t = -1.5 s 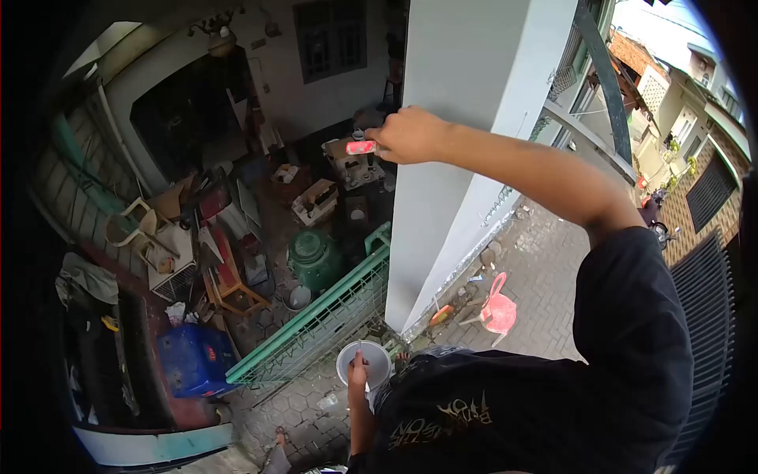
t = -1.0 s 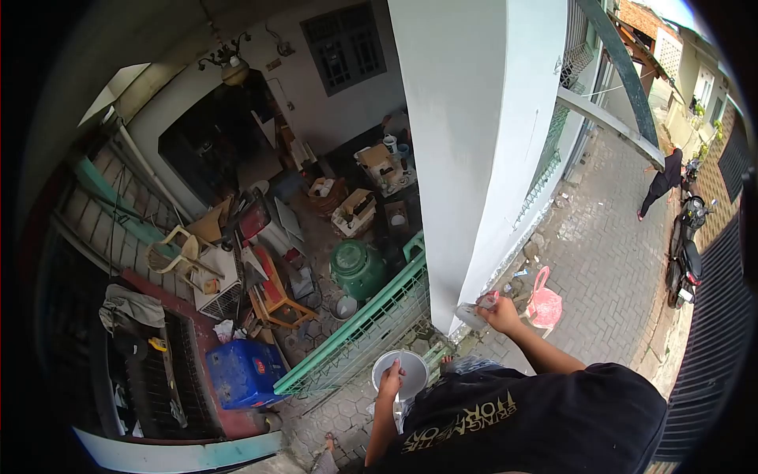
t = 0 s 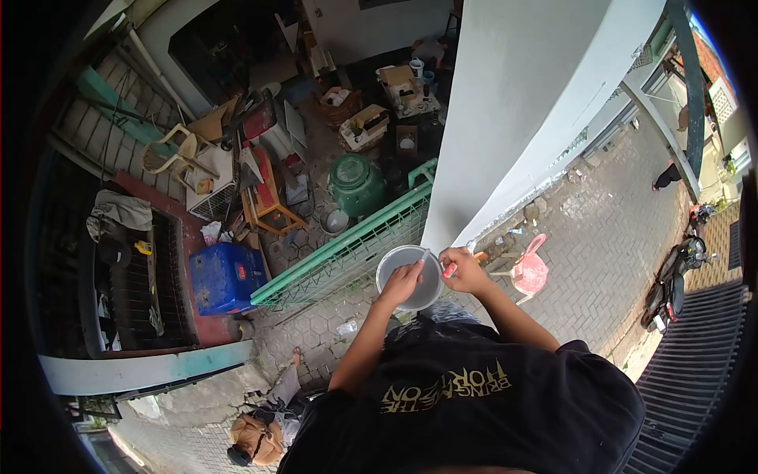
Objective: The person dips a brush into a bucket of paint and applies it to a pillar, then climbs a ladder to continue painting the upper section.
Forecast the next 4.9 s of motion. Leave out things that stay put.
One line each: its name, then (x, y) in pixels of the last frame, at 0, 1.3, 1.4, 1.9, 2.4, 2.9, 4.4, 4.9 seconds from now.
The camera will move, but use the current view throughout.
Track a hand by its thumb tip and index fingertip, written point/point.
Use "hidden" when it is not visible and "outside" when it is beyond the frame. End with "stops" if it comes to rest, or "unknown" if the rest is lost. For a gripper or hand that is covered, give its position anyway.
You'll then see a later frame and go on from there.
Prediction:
wide paintbrush with red-tipped handle: (448, 269) (494, 263) (491, 260) (455, 260) (431, 259) (426, 257) (435, 274) (439, 275)
small paint bucket with handle: (410, 277) (409, 267) (411, 266) (418, 264) (412, 270) (409, 277) (405, 280) (403, 283)
left hand: (417, 258)/(416, 281) (402, 234)/(420, 257) (402, 233)/(420, 257) (414, 223)/(426, 255) (413, 225)/(427, 257) (410, 228)/(424, 263) (404, 240)/(415, 266) (407, 244)/(414, 274)
right hand: (445, 274)/(445, 262) (519, 259)/(512, 258) (515, 259)/(507, 257) (465, 253)/(464, 250) (421, 266)/(432, 261) (409, 268)/(424, 262) (446, 265)/(445, 264) (452, 269)/(451, 268)

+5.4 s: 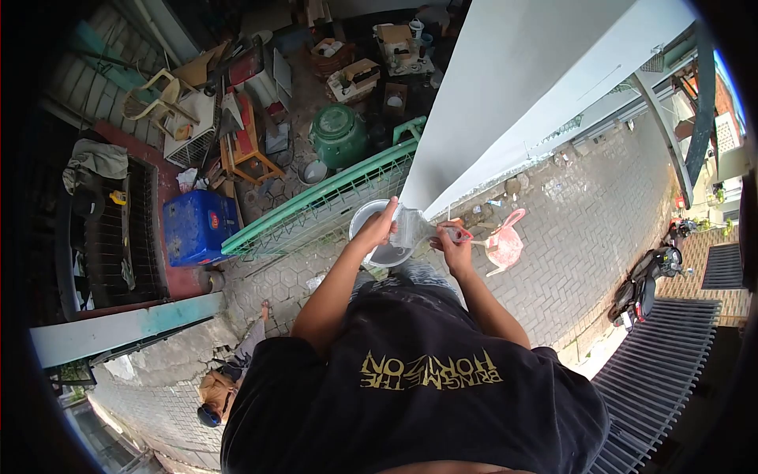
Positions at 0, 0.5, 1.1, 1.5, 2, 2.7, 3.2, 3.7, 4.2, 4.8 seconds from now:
wide paintbrush with red-tipped handle: (425, 231) (426, 229) (431, 231) (448, 213) (419, 189) (425, 191) (438, 185) (439, 173) (400, 149) (455, 2)
small paint bucket with handle: (383, 235) (386, 233) (390, 236) (389, 235) (409, 236) (409, 219) (440, 229) (432, 227) (429, 236) (473, 249)
left hand: (393, 198)/(395, 225) (398, 201)/(399, 226) (402, 202)/(403, 225) (405, 204)/(400, 223) (417, 208)/(425, 218) (421, 222)/(431, 220) (427, 225)/(444, 215) (428, 211)/(433, 208) (397, 189)/(406, 186) (444, 49)/(443, 33)
right hand: (439, 229)/(438, 227) (440, 229)/(438, 227) (443, 229)/(443, 227) (458, 222)/(459, 217) (429, 234)/(419, 220) (410, 253)/(408, 230) (414, 241)/(415, 226) (415, 243)/(419, 226) (433, 234)/(431, 228) (481, 245)/(477, 241)

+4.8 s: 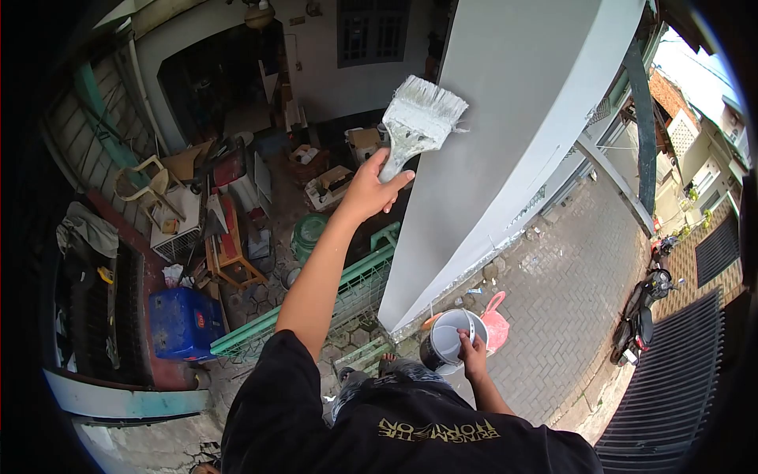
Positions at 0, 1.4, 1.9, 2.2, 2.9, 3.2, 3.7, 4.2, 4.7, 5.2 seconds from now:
wide paintbrush with red-tipped handle: (415, 128) (438, 60) (422, 192) (418, 196) (444, 110) (411, 173) (413, 201) (409, 167) (419, 185) (436, 184)
left hand: (408, 174)/(406, 157) (409, 80)/(398, 78) (402, 207)/(392, 201) (401, 208)/(388, 209) (424, 136)/(415, 136) (391, 190)/(383, 195) (397, 218)/(388, 219) (391, 179)/(384, 178) (402, 206)/(397, 201) (415, 197)/(404, 197)

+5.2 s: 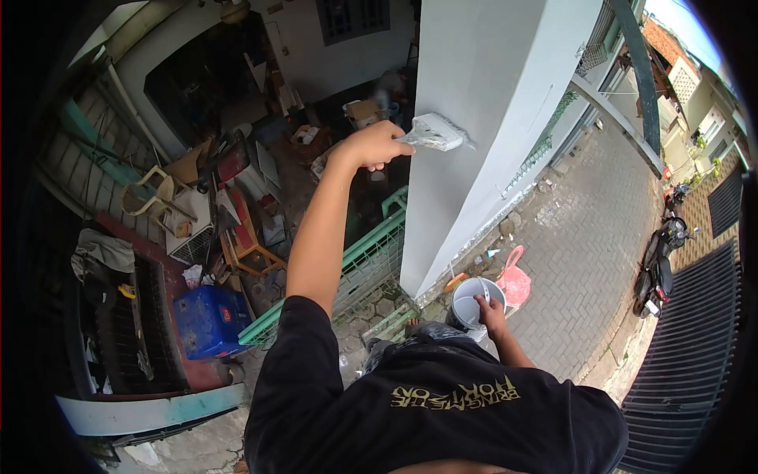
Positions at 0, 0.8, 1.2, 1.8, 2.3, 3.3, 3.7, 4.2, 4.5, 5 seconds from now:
wide paintbrush with red-tipped handle: (431, 136) (430, 203) (462, 104) (439, 204) (452, 104) (428, 126) (433, 210) (450, 170) (441, 163) (419, 180)
left hand: (411, 152)/(400, 154) (413, 213)/(399, 217) (446, 139)/(429, 138) (427, 223)/(415, 220) (438, 147)/(427, 150) (412, 159)/(407, 168) (423, 225)/(414, 219) (434, 197)/(424, 203) (434, 202)/(435, 199) (402, 207)/(399, 208)
right hand: (478, 296)/(478, 303) (475, 297)/(473, 303) (471, 298)/(472, 304) (473, 300)/(472, 306) (471, 304)/(471, 310) (472, 304)/(472, 311) (471, 304)/(470, 311) (470, 305)/(469, 312) (470, 308)/(471, 315) (474, 310)/(476, 319)

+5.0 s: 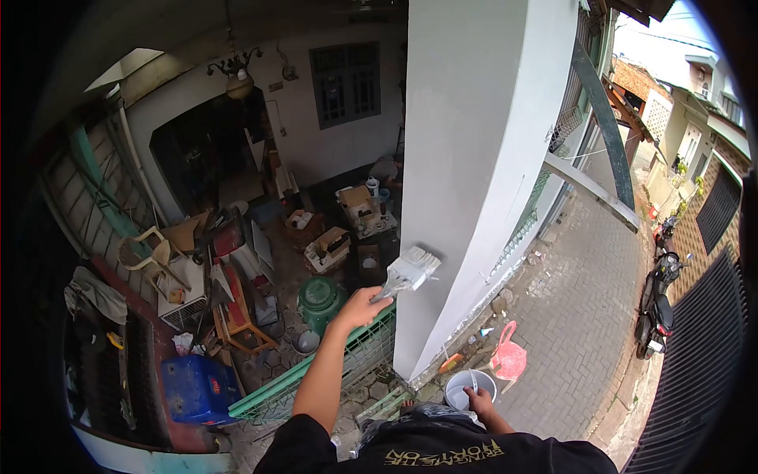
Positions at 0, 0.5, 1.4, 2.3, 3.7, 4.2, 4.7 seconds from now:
wide paintbrush with red-tipped handle: (406, 275) (408, 127) (393, 173) (397, 176) (389, 233) (392, 297) (387, 231)
left hand: (391, 300)/(388, 300) (392, 159)/(387, 154) (378, 191)/(373, 197) (380, 198)/(367, 208) (382, 263)/(377, 255) (382, 308)/(373, 308) (383, 263)/(379, 258)

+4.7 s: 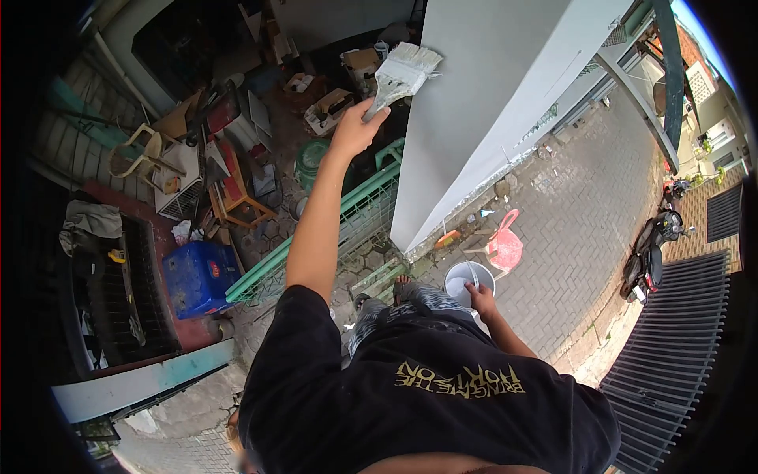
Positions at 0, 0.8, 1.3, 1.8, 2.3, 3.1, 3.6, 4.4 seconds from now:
wide paintbrush with red-tipped handle: (399, 79) (402, 119) (405, 146) (404, 138) (408, 165) (417, 160) (423, 158) (416, 186)
left hand: (391, 117)/(386, 111) (388, 137)/(383, 136) (398, 167)/(390, 163) (393, 153)/(385, 153) (398, 181)/(390, 173) (408, 179)/(401, 173) (406, 172)/(401, 163) (404, 198)/(397, 193)

